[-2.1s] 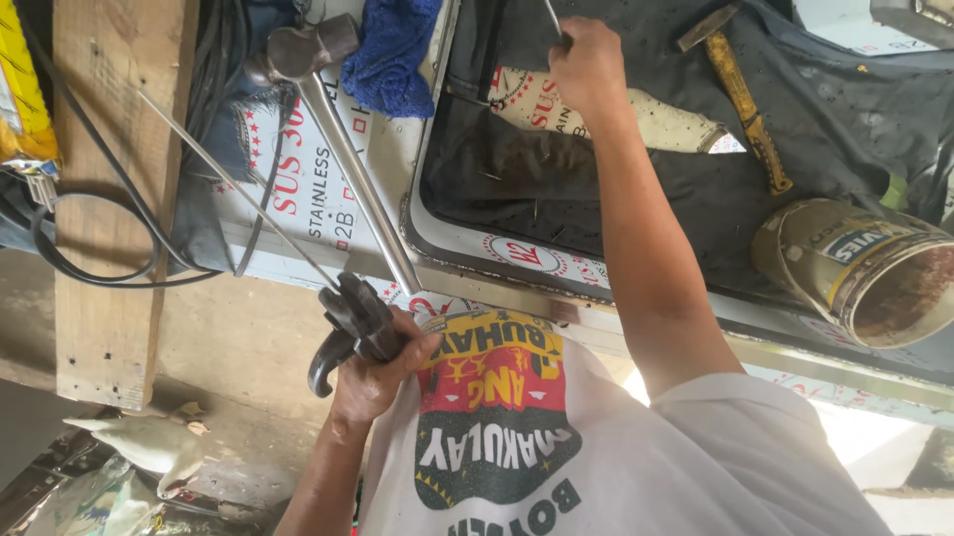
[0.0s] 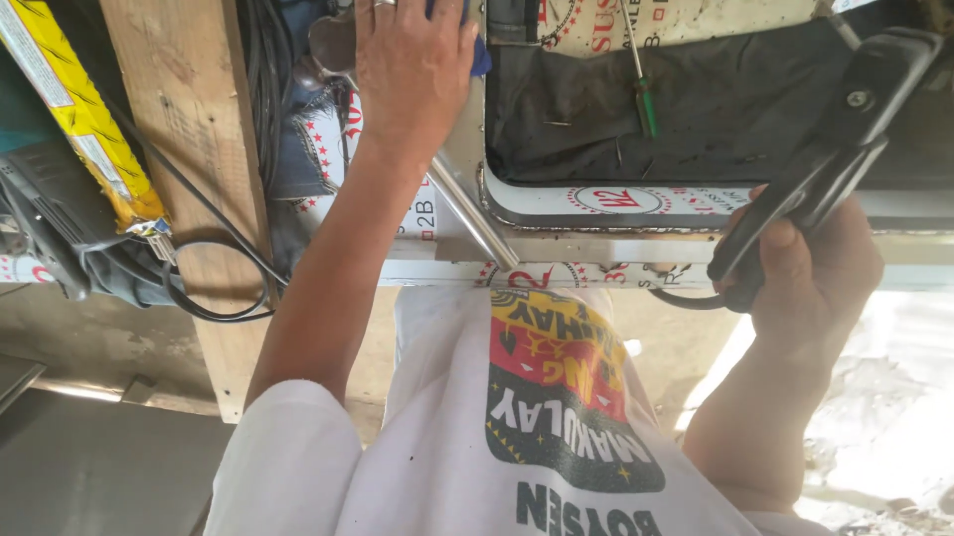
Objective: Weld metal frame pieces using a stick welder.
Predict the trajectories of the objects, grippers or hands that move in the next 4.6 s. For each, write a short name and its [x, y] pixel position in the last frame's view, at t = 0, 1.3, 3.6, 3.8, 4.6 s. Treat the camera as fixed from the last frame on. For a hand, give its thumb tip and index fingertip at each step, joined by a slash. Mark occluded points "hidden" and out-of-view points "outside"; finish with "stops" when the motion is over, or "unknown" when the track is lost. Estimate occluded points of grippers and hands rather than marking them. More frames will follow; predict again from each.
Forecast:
black electrode holder with welding rod: [827, 156] [807, 149] [655, 104] [633, 110] [612, 92]
blue cloth rag: hidden [392, 38] hidden [465, 75] [465, 75]
right hand: [784, 226]/[770, 196] [776, 207]/[757, 194] [629, 153]/[635, 146] [615, 159]/[623, 147] [591, 144]/[616, 124]

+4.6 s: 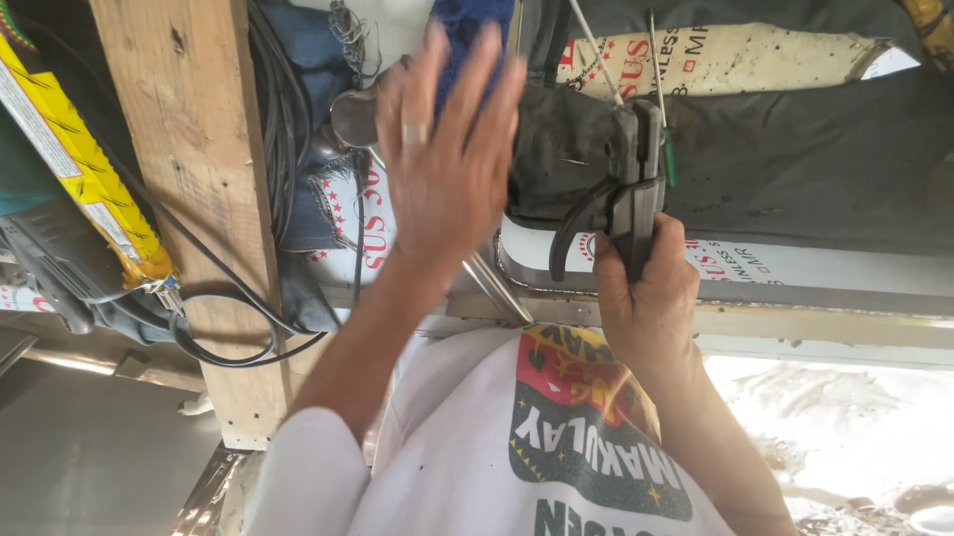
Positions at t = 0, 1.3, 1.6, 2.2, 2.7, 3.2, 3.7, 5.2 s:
black electrode holder with welding rod: [632, 194] [619, 231] [581, 209] [565, 203] [563, 200] [573, 201] [581, 196] [585, 183]
blue cloth rag: [470, 37] hidden [470, 80] [467, 44] stops
right hand: [607, 243]/[633, 225] [586, 278]/[618, 256] [548, 254]/[587, 228] [535, 244]/[579, 219] [535, 241]/[575, 211] [540, 243]/[583, 216] [549, 238]/[580, 222] [554, 236]/[602, 199]

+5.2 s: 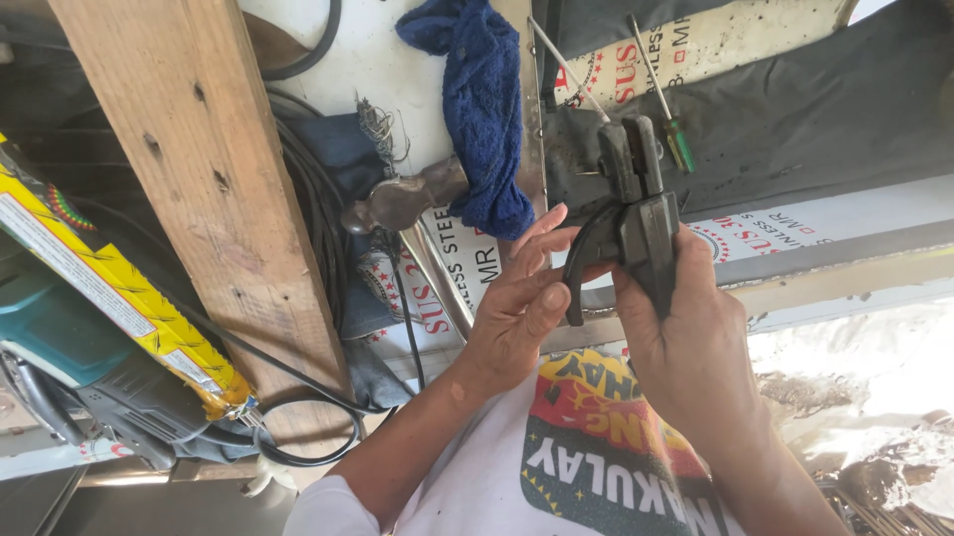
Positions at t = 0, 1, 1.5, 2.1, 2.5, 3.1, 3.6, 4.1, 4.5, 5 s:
black electrode holder with welding rod: [641, 216] [634, 236] [628, 238] [633, 240] [632, 240] [614, 257] [607, 244] stops
left hand: [565, 296]/[604, 271] [568, 314]/[600, 296] [564, 312]/[597, 295] [563, 314]/[594, 298] [563, 310]/[594, 302] [547, 299]/[584, 261] [544, 283]/[572, 253] stops
right hand: [625, 276]/[662, 227] [627, 299]/[662, 256] [621, 298]/[655, 257] [621, 300]/[657, 259] [620, 296]/[655, 247] [600, 304]/[627, 273] [595, 286]/[623, 264] stops

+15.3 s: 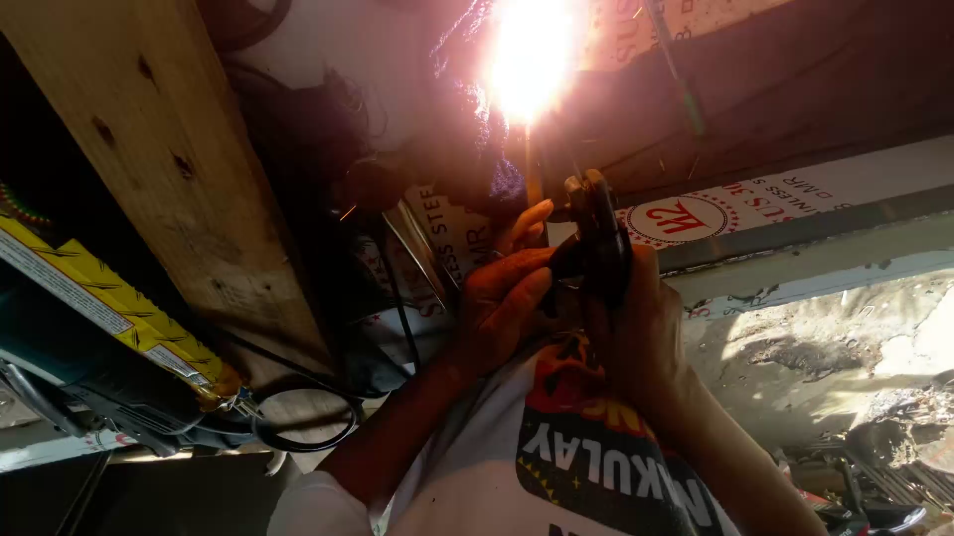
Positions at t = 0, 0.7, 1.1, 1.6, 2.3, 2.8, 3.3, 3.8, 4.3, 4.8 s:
left hand: [542, 275]/[565, 249] [544, 277]/[569, 252] [544, 276]/[568, 255] [543, 278]/[564, 253] [536, 278]/[558, 257] [538, 279]/[562, 254] [541, 279]/[561, 263] [536, 270]/[545, 258] stops
right hand: [590, 282]/[609, 262] [590, 283]/[616, 261] [592, 283]/[616, 259] [591, 286]/[621, 261] [586, 285]/[607, 258] [585, 286]/[613, 263] [586, 284]/[610, 264] [581, 278]/[610, 252] [588, 274]/[596, 240] [581, 282]/[610, 253]

